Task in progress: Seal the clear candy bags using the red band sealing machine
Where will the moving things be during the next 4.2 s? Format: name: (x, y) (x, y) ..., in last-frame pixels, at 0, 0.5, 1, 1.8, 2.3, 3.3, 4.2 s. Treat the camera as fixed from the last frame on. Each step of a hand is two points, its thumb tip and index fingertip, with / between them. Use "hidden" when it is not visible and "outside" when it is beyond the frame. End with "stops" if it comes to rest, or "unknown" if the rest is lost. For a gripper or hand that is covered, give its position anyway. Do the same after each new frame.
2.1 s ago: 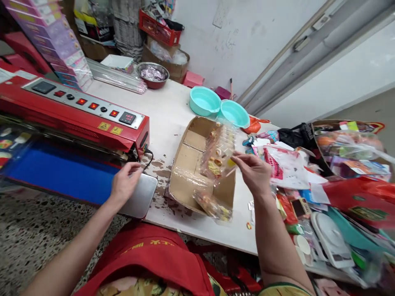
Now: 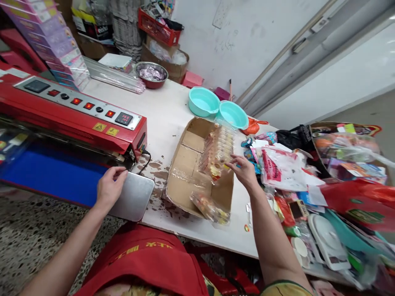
clear candy bag: (215, 170) (144, 186) (114, 205) (22, 176) hidden hidden hidden
clear candy bag: (209, 206) (209, 206) (209, 206) (209, 206) (218, 213) (163, 191) (114, 194)
left hand: (127, 171)/(125, 169) (147, 157)/(148, 148) unknown
right hand: (226, 161)/(230, 164) (166, 162)/(168, 161) (131, 168)/(143, 163) (187, 177)/(193, 174) (233, 228)/(237, 216) (179, 164)/(182, 162) (128, 158)/(137, 157)

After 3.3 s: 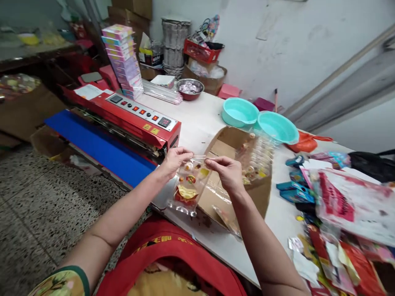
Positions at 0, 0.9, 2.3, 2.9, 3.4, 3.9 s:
clear candy bag: (188, 186) (148, 182) hidden hidden hidden hidden
clear candy bag: (227, 220) (227, 220) (219, 186) (158, 184) (135, 166) (115, 142)
left hand: (196, 155)/(193, 155) (151, 155)/(146, 156) (227, 167)/(223, 159) (165, 156)/(162, 159) (138, 151)/(134, 149) (144, 164)/(140, 160)
right hand: (206, 161)/(209, 161) (163, 153)/(169, 154) (243, 175)/(243, 175) (173, 160)/(179, 159) (168, 153)/(174, 155) (267, 173)/(276, 170)

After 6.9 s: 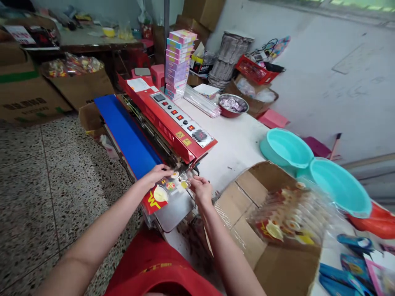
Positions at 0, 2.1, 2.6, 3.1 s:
clear candy bag: (282, 232) hidden (195, 225) (184, 210)
left hand: (177, 171)/(172, 170) (166, 193)/(168, 189) (202, 200)/(197, 188) (184, 177)/(181, 181)

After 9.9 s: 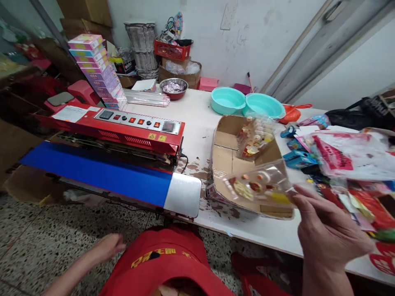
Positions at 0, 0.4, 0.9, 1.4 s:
clear candy bag: (256, 186) (188, 206) (180, 200) (177, 200)
right hand: (286, 193)/(290, 191) (207, 191)/(205, 194) (190, 181)/(195, 185) (184, 173)/(187, 175)

